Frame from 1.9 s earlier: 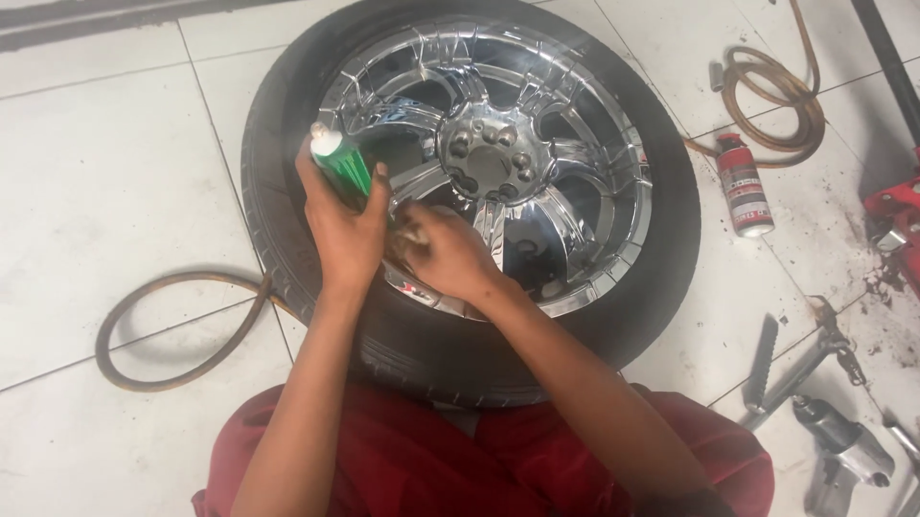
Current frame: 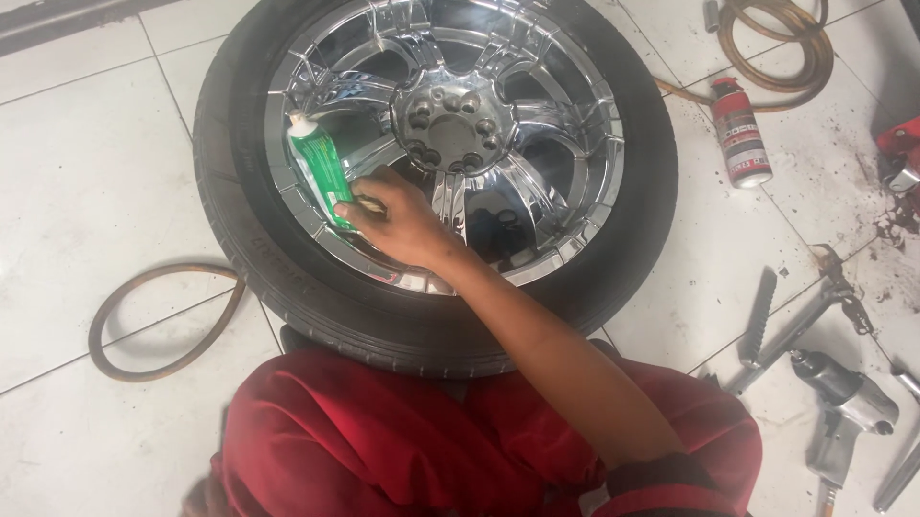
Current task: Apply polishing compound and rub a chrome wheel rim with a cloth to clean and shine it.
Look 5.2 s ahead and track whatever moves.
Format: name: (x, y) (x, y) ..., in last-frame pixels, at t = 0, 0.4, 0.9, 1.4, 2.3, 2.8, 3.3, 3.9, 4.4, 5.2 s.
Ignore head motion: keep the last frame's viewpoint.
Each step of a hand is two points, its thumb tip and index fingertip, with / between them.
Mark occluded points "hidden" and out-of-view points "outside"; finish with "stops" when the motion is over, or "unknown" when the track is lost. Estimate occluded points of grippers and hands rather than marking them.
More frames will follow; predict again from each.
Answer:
green polishing compound tube: (322, 169) (324, 172) (324, 177) (326, 172) (268, 148) (263, 149) (265, 156) (256, 153) stops
beige cloth: (371, 207) (369, 203) (371, 210) (371, 201) hidden hidden hidden (395, 177) (377, 186) (393, 184)
black smartphone: hidden (219, 380) (221, 433) hidden hidden hidden hidden hidden hidden hidden
left hand: (227, 459)/(207, 455) (221, 434)/(159, 403) (214, 472)/(171, 445) unknown
right hand: (340, 209)/(353, 198) (338, 209)/(352, 200) (340, 211)/(355, 202) (344, 208)/(356, 198) (349, 256)/(375, 260) (309, 254)/(337, 230) (311, 266)/(348, 241) (406, 176)/(403, 154) (374, 190)/(368, 174) (392, 189)/(396, 142)

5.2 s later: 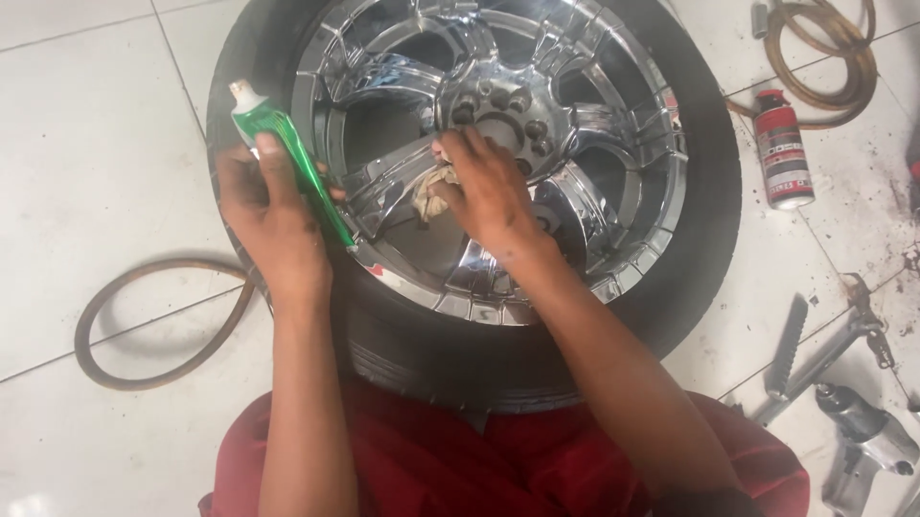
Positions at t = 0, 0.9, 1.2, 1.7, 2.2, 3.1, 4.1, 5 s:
green polishing compound tube: (292, 162) (297, 157) (325, 166) (343, 174) (358, 177) (450, 197) (573, 284) (575, 108)
beige cloth: (433, 192) (425, 203) (493, 139) (445, 210) (520, 255) (481, 222) hidden hidden
chrome wheel with tire: (494, 134) (494, 134) (494, 134) (494, 134) (494, 134) (494, 134) (494, 134) (482, 161)
left hand: (264, 136)/(282, 150) (268, 132)/(290, 146) (305, 132)/(320, 147) (325, 141)/(335, 155) (347, 147)/(352, 160) (446, 170)/(443, 179) (564, 276)/(546, 248) (408, 146)/(386, 163)
right hand: (430, 198)/(439, 146) (423, 202)/(437, 115) (511, 140)/(519, 99) (428, 280)/(439, 275) (513, 304)/(508, 295) (483, 260)/(474, 213) (586, 289)/(552, 278) (585, 100)/(580, 110)

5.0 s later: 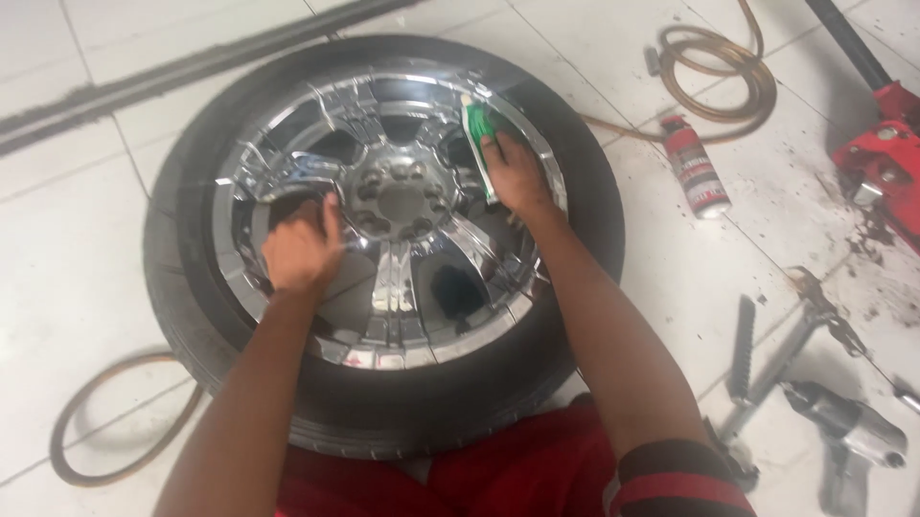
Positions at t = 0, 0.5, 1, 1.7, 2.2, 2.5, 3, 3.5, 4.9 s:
green polishing compound tube: (482, 144) (488, 180) (516, 188) (411, 217) (360, 198) (310, 179) (417, 235) (418, 238) (269, 177)
beige cloth: hidden hidden hidden (449, 224) (489, 216) (513, 197) (464, 237) (455, 246) (365, 362)
left hand: (329, 201)/(318, 217) (326, 198)/(319, 211) (363, 156)/(354, 144) (407, 225)/(412, 206) (362, 193)/(363, 185) (313, 172)/(309, 174) (401, 243)/(400, 224) (402, 243)/(405, 232) (263, 167)/(270, 169)
right hand: (483, 136)/(490, 144) (491, 175)/(496, 177) (513, 191)/(515, 183) (462, 193)/(461, 179) (497, 216)/(525, 161) (520, 194)/(554, 149) (442, 243)/(459, 186) (432, 252)/(442, 201) (321, 380)/(341, 321)

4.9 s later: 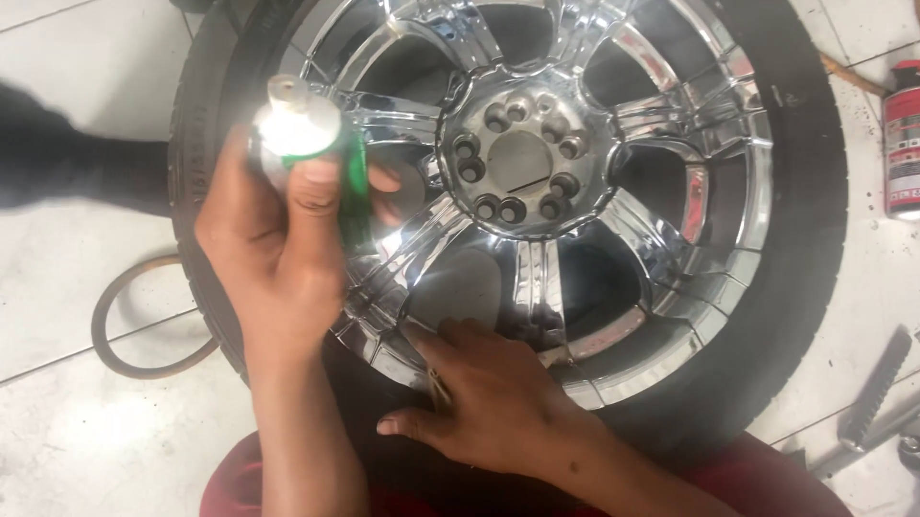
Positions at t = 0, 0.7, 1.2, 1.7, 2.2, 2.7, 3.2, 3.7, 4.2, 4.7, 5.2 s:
green polishing compound tube: (328, 161) (313, 140) (324, 137) (310, 129) (304, 138) (192, 158) (137, 164) (150, 144) (134, 140) (141, 163) (131, 176)
beige cloth: (438, 388) (479, 410) (495, 411) (400, 377) (451, 417) (400, 330) (456, 356) (457, 351) (450, 350) (484, 360) (459, 364)
left hand: (320, 149)/(330, 136) (309, 134)/(314, 111) (323, 138)/(322, 109) (311, 140)/(297, 110) (298, 141)/(299, 106) (183, 184)/(127, 101) (109, 207)/(81, 120) (121, 182)/(64, 104) (121, 190)/(58, 100) (108, 196)/(33, 118) (101, 203)/(35, 116)
right hand: (388, 432)/(411, 327) (427, 430)/(453, 376) (437, 417)/(476, 385) (369, 401)/(421, 379) (389, 403)/(431, 384) (342, 406)/(366, 316) (341, 412)/(360, 329) (334, 404)/(342, 320) (353, 400)/(378, 312) (370, 405)/(418, 324) (339, 399)/(376, 311)

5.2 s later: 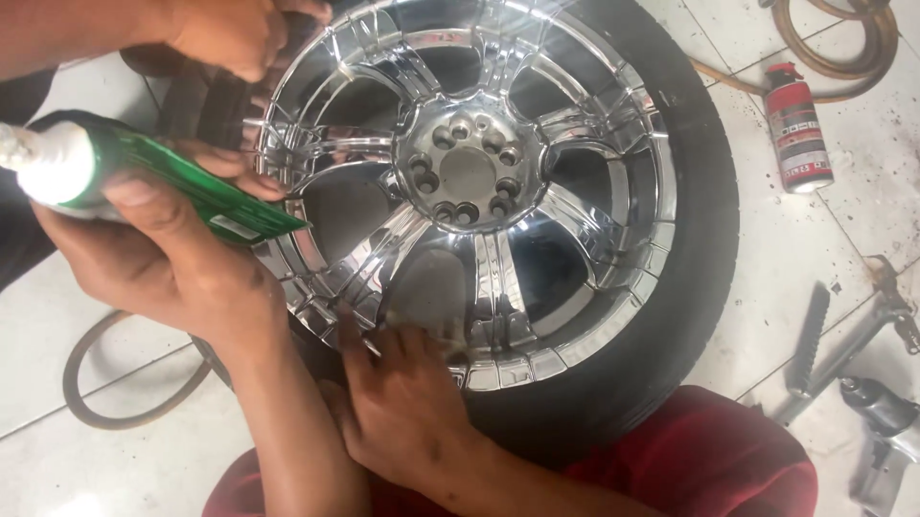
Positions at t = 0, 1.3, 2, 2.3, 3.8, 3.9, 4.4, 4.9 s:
green polishing compound tube: (165, 182) (198, 184) (203, 181) (200, 176) (209, 176) stops
beige cloth: (438, 349) (417, 336) (399, 324) stops
left hand: (150, 198)/(90, 142) (168, 164)/(173, 156) (175, 160)/(178, 155) (173, 161)/(176, 155) (183, 158)/(181, 149) (186, 158)/(182, 149) (187, 151)/(182, 148) (195, 161)/(189, 145)
right hand: (333, 387)/(361, 306) (357, 406)/(340, 327) (359, 401)/(351, 327) (360, 400)/(352, 328) (361, 397)/(351, 327) (362, 397)/(352, 326) (361, 394)/(354, 323) (359, 394)/(362, 318)

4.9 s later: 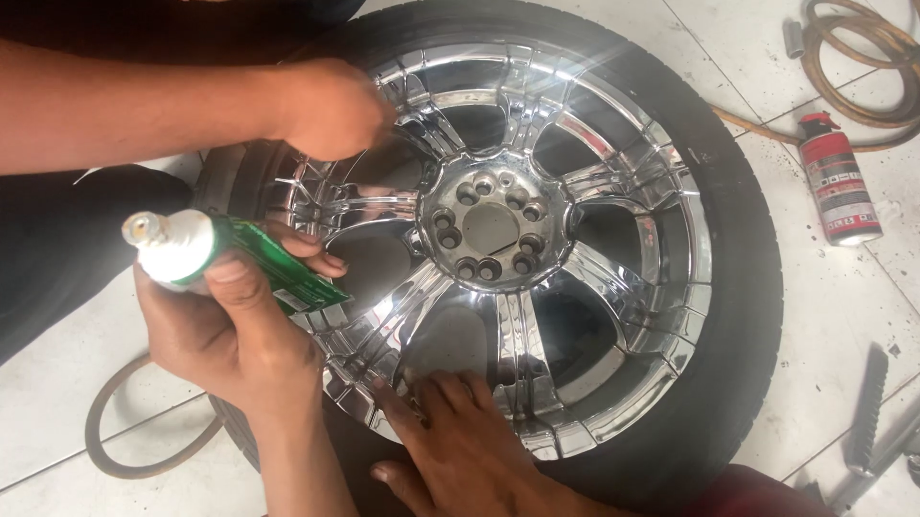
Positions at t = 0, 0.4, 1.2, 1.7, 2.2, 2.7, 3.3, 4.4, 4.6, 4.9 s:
green polishing compound tube: (244, 261) (456, 240) (447, 259) (456, 254) (453, 254) (454, 250) (453, 249) (345, 224) (335, 230) (330, 231)
beige cloth: (420, 391) hidden hidden hidden hidden hidden hidden (419, 420) (427, 426) (438, 433)
left hand: (230, 260)/(227, 236) (449, 249)/(452, 229) (441, 266)/(445, 237) (443, 274)/(451, 234) (443, 274)/(450, 233) (444, 275)/(452, 237) (446, 273)/(449, 242) (330, 217)/(320, 191) (322, 210)/(328, 223) (317, 209)/(322, 226)
right hand: (383, 470)/(388, 384) (394, 479)/(390, 401) (431, 411)/(426, 402) (422, 408)/(416, 394) (426, 410)/(426, 398) (429, 414)/(424, 392) (430, 413)/(421, 391) (421, 454)/(403, 398) (444, 474)/(420, 414) (414, 478)/(408, 384)

